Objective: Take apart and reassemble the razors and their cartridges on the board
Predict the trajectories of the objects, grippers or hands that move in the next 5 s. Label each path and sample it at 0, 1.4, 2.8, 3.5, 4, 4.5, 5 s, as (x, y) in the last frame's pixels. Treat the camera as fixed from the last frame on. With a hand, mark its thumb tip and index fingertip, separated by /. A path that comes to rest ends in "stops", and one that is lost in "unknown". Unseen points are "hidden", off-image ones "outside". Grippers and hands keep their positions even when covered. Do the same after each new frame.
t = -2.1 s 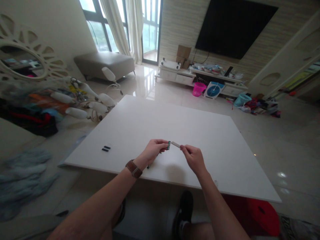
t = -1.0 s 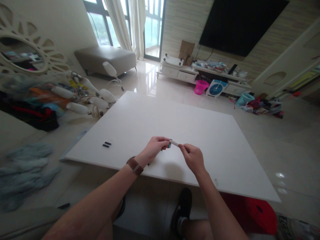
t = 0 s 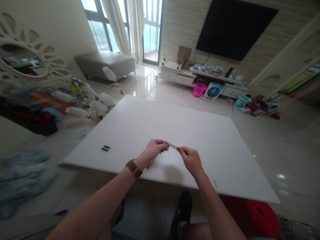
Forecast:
cream toothbrush: (178, 149) (183, 145) (187, 147) (185, 147) (178, 151) (174, 157) (179, 149)
right hand: (179, 147)/(180, 154) (183, 145)/(182, 150) (185, 146)/(186, 152) (185, 146)/(185, 153) (178, 151)/(178, 157) (175, 155)/(174, 158) (180, 149)/(177, 151)

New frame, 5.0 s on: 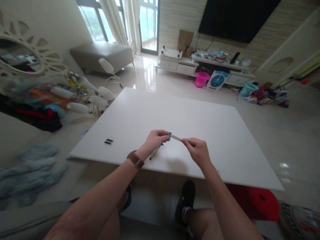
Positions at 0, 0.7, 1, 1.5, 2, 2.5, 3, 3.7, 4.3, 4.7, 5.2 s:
razor cartridge with green strip: (170, 137) (169, 137) (169, 137) (170, 139) (169, 138) (165, 132) stops
cream toothbrush: (182, 140) (181, 140) (181, 142) (184, 138) (189, 139) (173, 161) (169, 160) (181, 146) (169, 156) (179, 151) (181, 156)
right hand: (182, 140)/(179, 142) (181, 140)/(180, 143) (180, 142)/(179, 145) (185, 138)/(184, 142) (189, 139)/(188, 140) (177, 163)/(175, 163) (174, 164)/(170, 163) (182, 145)/(180, 143) (169, 159)/(166, 160) (179, 152)/(175, 151) (180, 157)/(180, 161)

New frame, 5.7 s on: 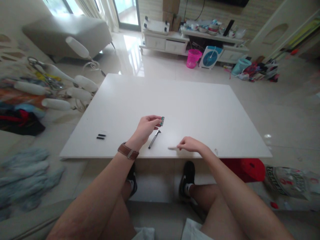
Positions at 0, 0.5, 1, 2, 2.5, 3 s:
razor cartridge with green strip: (162, 121) (162, 122) (163, 121) (163, 121) (166, 125) (172, 128)
cream toothbrush: (178, 148) (174, 163) (178, 164) (181, 131) (181, 133) (180, 135)
left hand: (163, 121)/(163, 120) (163, 121)/(163, 120) (163, 121)/(164, 120) (164, 122)/(163, 120) (169, 130)/(166, 124) (173, 129)/(171, 128)
right hand: (177, 148)/(179, 152) (177, 159)/(181, 160) (181, 162)/(185, 163) (183, 132)/(182, 134) (169, 125)/(167, 126) (174, 130)/(174, 127)

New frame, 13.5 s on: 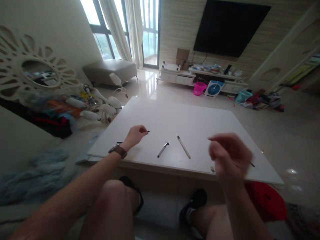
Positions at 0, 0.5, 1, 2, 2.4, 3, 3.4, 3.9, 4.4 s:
silver and black razor handle: (163, 149) hidden hidden (171, 144) (181, 138) (179, 131) (178, 133) (178, 133) (183, 129)
black razor cartridge: (147, 132) (175, 143) (178, 138) (188, 134) (188, 134) (187, 133) stops
left hand: (147, 133)/(146, 133) (175, 144)/(176, 145) (178, 139)/(179, 138) (167, 147)/(167, 148) (179, 139)/(175, 139) (181, 134)/(178, 136) (183, 132)/(181, 138) (184, 134)/(181, 137) (180, 131)/(181, 138)
right hand: (211, 142)/(206, 140) (175, 143)/(176, 144) (178, 136)/(180, 135) (189, 134)/(189, 131) (189, 134)/(190, 133) (187, 134)/(189, 130) (184, 133)/(187, 130) (184, 134)/(185, 131) (186, 132)/(187, 131)

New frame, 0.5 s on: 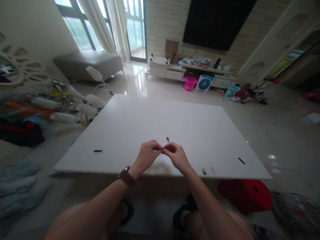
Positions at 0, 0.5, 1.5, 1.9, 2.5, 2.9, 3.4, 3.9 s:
silver and black razor handle: hidden hidden (158, 149) (165, 147) (161, 140) (159, 144) (159, 144) (167, 138)
black razor cartridge: (162, 149) (166, 143) (177, 137) (177, 138) (175, 136) (172, 137) (172, 138) (174, 136)
left hand: (162, 150)/(163, 151) (165, 144)/(167, 143) (155, 152)/(155, 152) (166, 143)/(163, 144) (168, 139)/(164, 141) (170, 136)/(169, 144) (172, 139)/(168, 142) (167, 135)/(169, 143)
right hand: (162, 149)/(163, 150) (165, 141)/(168, 138) (178, 137)/(178, 134) (178, 138)/(179, 135) (175, 138)/(177, 132) (172, 138)/(175, 134) (172, 139)/(173, 135) (174, 136)/(176, 134)

